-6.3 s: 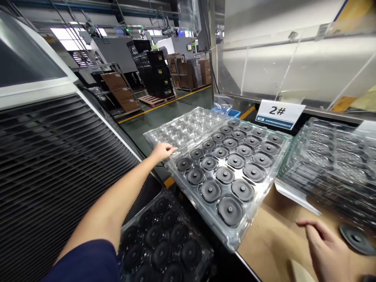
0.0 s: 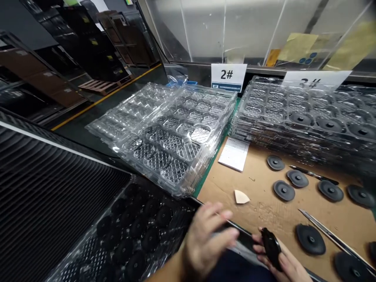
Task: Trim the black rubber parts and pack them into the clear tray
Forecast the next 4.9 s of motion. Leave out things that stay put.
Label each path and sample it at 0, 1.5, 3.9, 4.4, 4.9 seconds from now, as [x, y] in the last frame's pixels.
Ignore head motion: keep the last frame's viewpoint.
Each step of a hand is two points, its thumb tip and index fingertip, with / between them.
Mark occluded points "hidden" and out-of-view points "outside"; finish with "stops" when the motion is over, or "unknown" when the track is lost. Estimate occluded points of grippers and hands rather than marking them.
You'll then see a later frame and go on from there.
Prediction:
black oval rubber part: [271, 248] [253, 236] hidden [277, 248] [271, 236]
cream wedge-shaped sponge: [241, 197] [241, 197] hidden [289, 242] [252, 219]
left hand: [228, 241]/[234, 228] [235, 261]/[231, 224] unknown
right hand: [279, 250]/[258, 231] [268, 238]/[242, 226] unknown

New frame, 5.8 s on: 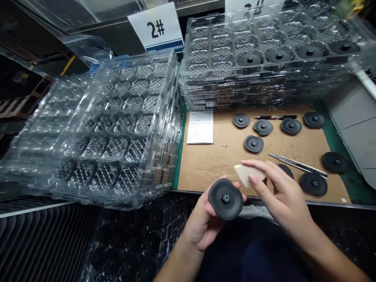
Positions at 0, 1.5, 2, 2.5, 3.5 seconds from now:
black oval rubber part: [226, 199] [237, 225] [245, 230] hidden hidden
cream wedge-shaped sponge: [246, 174] hidden hidden hidden [215, 223]
left hand: [214, 207]/[226, 180] [220, 236]/[236, 198] [248, 233]/[243, 203] unknown
right hand: [246, 184]/[237, 171] [255, 197]/[245, 192] [250, 232]/[229, 228] [249, 226]/[226, 224] [249, 248]/[228, 235]

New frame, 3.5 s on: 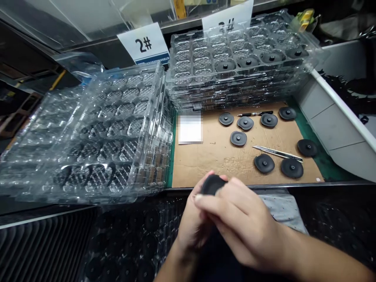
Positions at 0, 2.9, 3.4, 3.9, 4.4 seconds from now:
black oval rubber part: hidden hidden [185, 193] [200, 191] [223, 212]
cream wedge-shaped sponge: [198, 198] hidden [214, 166] stops
right hand: [223, 209]/[206, 201] [201, 189]/[191, 190] [222, 165]/[216, 160] [235, 185]/[227, 183] [239, 214]/[236, 212]

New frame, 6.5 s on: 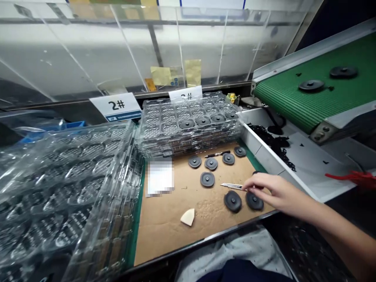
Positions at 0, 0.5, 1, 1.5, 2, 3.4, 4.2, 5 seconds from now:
black oval rubber part: [311, 85] [290, 104] [266, 126] [190, 259] outside [209, 252] [191, 244] [195, 262]
cream wedge-shaped sponge: [188, 217] [188, 217] [188, 217] [188, 217] [181, 241] hidden hidden hidden

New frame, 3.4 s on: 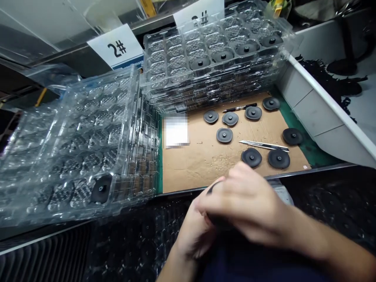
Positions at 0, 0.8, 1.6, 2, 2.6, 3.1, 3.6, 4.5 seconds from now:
black oval rubber part: [216, 200] [198, 189] [201, 204] [187, 207] [182, 209] [188, 196] [176, 188] [167, 191]
cream wedge-shaped sponge: hidden hidden hidden [214, 167] hidden hidden [204, 163] [164, 203]
left hand: [218, 210]/[225, 187] [196, 198]/[199, 174] [196, 209]/[210, 182] [175, 215]/[201, 186] [185, 206]/[209, 186] [194, 199]/[201, 189] [170, 195]/[186, 172] [168, 206]/[184, 171]
right hand: [221, 208]/[202, 205] [203, 204]/[188, 200] [199, 194]/[188, 193] [215, 169]/[207, 167] [193, 212]/[175, 210] [186, 205]/[177, 202] [204, 166]/[197, 164] [181, 210]/[164, 201]

